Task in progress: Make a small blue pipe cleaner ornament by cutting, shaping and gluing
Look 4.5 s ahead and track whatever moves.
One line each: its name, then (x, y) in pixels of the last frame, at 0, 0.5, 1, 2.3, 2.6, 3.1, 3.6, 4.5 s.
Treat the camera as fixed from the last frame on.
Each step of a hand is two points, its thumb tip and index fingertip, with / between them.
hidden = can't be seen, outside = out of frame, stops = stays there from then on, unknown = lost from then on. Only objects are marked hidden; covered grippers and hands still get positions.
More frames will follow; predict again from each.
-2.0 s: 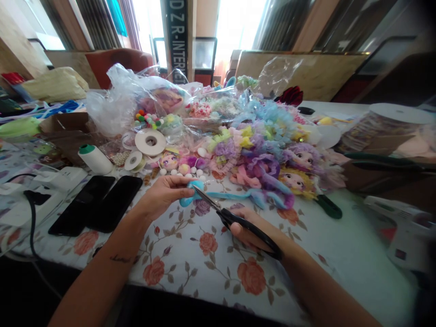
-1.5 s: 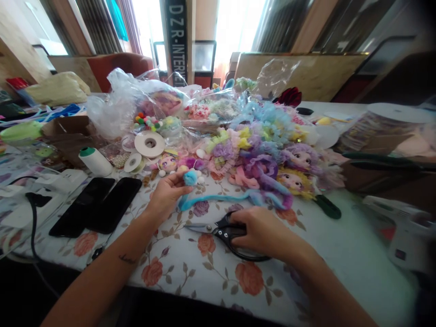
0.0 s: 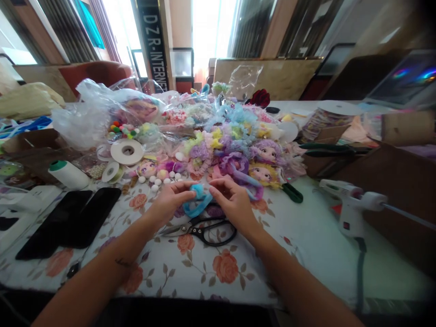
blue fuzzy pipe cleaner: (198, 197) (196, 201) (192, 197) (182, 193) stops
white hot glue gun: (353, 203) (353, 203) (350, 197) (233, 221) (231, 220) (229, 220) (228, 219) (225, 218)
left hand: (198, 191)/(200, 185) (201, 203)/(202, 192) (185, 185)/(181, 178) (181, 194)/(178, 185) (183, 196)/(179, 187) stops
right hand: (209, 187)/(209, 186) (202, 195)/(202, 198) (333, 196)/(338, 195) (209, 225)/(204, 236) (208, 225)/(206, 238) (206, 229)/(204, 239) stops

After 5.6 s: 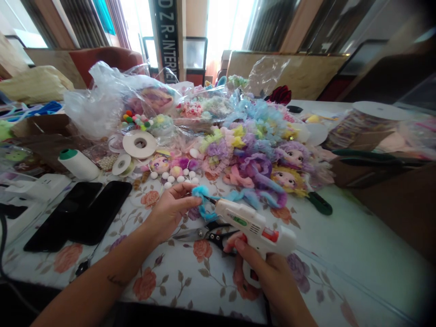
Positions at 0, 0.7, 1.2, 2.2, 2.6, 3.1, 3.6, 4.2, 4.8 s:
blue fuzzy pipe cleaner: (202, 198) (208, 201) (208, 202) (208, 209) stops
white hot glue gun: (256, 231) outside (391, 221) stops
left hand: (204, 198)/(198, 188) (195, 192)/(190, 183) (202, 196)/(197, 187) (209, 208)/(207, 201) (211, 208)/(210, 202) (209, 208)/(208, 204) (207, 210)/(207, 203) (207, 207)/(209, 204) (206, 211)/(205, 206)
right hand: (231, 236)/(227, 249) (379, 224)/(374, 233) (363, 236)/(372, 256) (214, 203)/(214, 205) (214, 203)/(214, 206) (211, 205)/(211, 208) (210, 208)/(209, 211) (210, 205)/(212, 208) (210, 208)/(209, 212)

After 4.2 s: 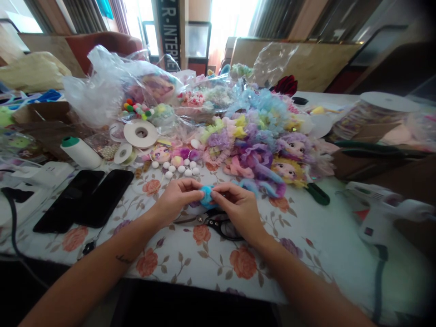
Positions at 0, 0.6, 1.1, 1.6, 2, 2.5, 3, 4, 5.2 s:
blue fuzzy pipe cleaner: (206, 195) (205, 195) (208, 196) (207, 195) (207, 195) (211, 194) (214, 193) stops
left hand: (207, 194)/(209, 192) (206, 198)/(205, 194) (208, 194)/(212, 189) (207, 197)/(211, 191) (206, 196)/(208, 191) (207, 189)/(204, 188) (171, 185)/(161, 160) (224, 189)/(219, 181) (213, 181)/(215, 177)
right hand: (210, 191)/(212, 195) (210, 195)/(209, 199) (213, 191)/(214, 193) (210, 194)/(212, 196) (210, 194)/(212, 194) (212, 199)/(211, 190) (220, 193)/(224, 188) (216, 193)/(218, 188) (219, 190)/(219, 186)

